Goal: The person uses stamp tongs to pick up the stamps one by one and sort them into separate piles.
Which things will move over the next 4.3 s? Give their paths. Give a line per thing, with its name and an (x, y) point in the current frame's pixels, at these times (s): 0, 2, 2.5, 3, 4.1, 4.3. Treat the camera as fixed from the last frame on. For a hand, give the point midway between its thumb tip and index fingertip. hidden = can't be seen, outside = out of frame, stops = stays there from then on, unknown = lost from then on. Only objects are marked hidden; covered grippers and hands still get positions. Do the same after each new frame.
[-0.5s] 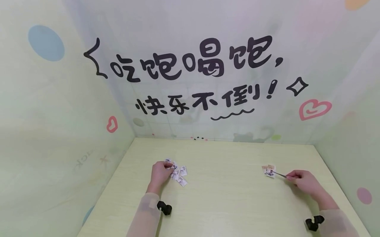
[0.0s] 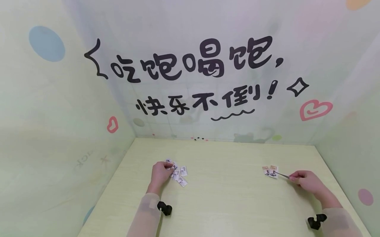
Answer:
metal stamp tongs: (285, 176) (287, 177) (285, 176) (283, 175) (187, 165) (183, 165)

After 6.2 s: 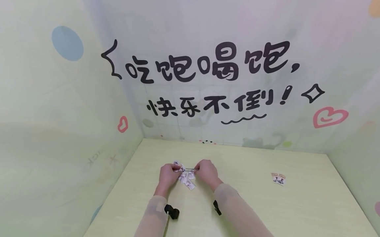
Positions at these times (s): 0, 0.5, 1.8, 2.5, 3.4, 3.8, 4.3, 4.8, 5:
metal stamp tongs: (191, 169) (192, 170) (189, 169) (201, 165) (228, 177) stops
white and orange postage stamp: (182, 169) (182, 169) (182, 169) (192, 161) (221, 171) (220, 174) stops
left hand: (176, 170) (176, 169) (176, 170) (183, 164) (212, 172) (214, 174) stops
right hand: (189, 171) (190, 172) (188, 172) (198, 167) (226, 179) stops

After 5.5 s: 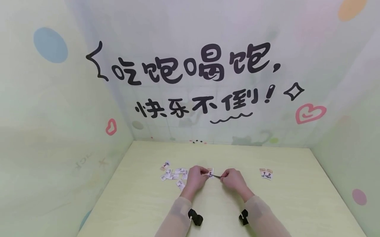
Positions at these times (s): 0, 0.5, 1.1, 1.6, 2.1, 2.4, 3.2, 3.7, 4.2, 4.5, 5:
metal stamp tongs: (218, 176) (219, 175) (226, 173) (239, 174) (253, 175) (258, 176) (270, 180) (276, 182) (281, 181) stops
white and orange postage stamp: (211, 172) (212, 171) (219, 168) (232, 169) (245, 169) (250, 170) (261, 173) (267, 174) (273, 174) stops
left hand: (203, 174) (203, 173) (201, 171) (182, 169) (164, 169) (158, 167) stops
right hand: (216, 179) (217, 178) (224, 176) (236, 177) (250, 178) (256, 179) (267, 182) (272, 183) (278, 184) stops

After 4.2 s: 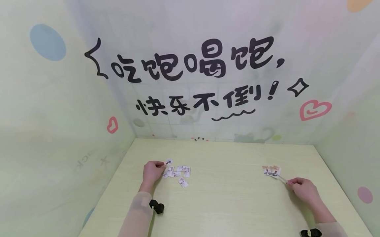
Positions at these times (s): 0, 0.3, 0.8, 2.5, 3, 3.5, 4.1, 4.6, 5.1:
metal stamp tongs: (284, 180) (284, 181) (284, 182) (291, 182) (291, 183) (272, 175) (204, 162) (187, 162) (181, 162)
right hand: (281, 183) (281, 183) (281, 185) (288, 185) (288, 186) (267, 176) (201, 163) (184, 163) (177, 164)

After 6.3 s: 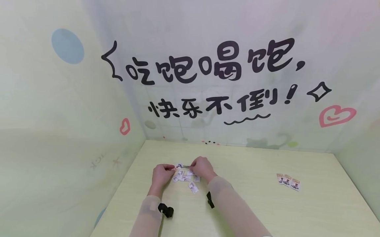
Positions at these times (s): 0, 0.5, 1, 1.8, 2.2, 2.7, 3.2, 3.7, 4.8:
metal stamp tongs: (188, 167) (186, 166) (186, 167) (199, 163) (232, 177) (239, 184) (237, 184) (239, 185) (237, 188)
white and orange postage stamp: (179, 167) (178, 166) (178, 166) (188, 162) (223, 173) (229, 179) (227, 184) (229, 184) (227, 188)
left hand: (169, 168) (169, 168) (169, 168) (174, 164) (210, 173) (219, 179) (218, 181) (219, 180) (220, 184)
right hand: (185, 168) (183, 168) (184, 169) (196, 166) (229, 179) (237, 187) (233, 185) (235, 187) (235, 190)

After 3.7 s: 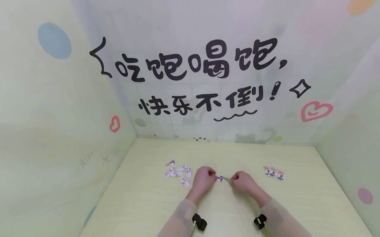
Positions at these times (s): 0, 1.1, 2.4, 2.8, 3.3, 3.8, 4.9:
metal stamp tongs: (228, 179) (227, 182) (224, 183) (225, 183) (225, 183) (226, 184) (240, 182)
white and orange postage stamp: (219, 178) (217, 182) (216, 182) (217, 182) (218, 181) (218, 182) (233, 179)
left hand: (210, 175) (210, 178) (211, 181) (211, 180) (211, 180) (211, 180) (197, 174)
right hand: (225, 181) (225, 183) (223, 185) (223, 185) (223, 185) (224, 185) (238, 184)

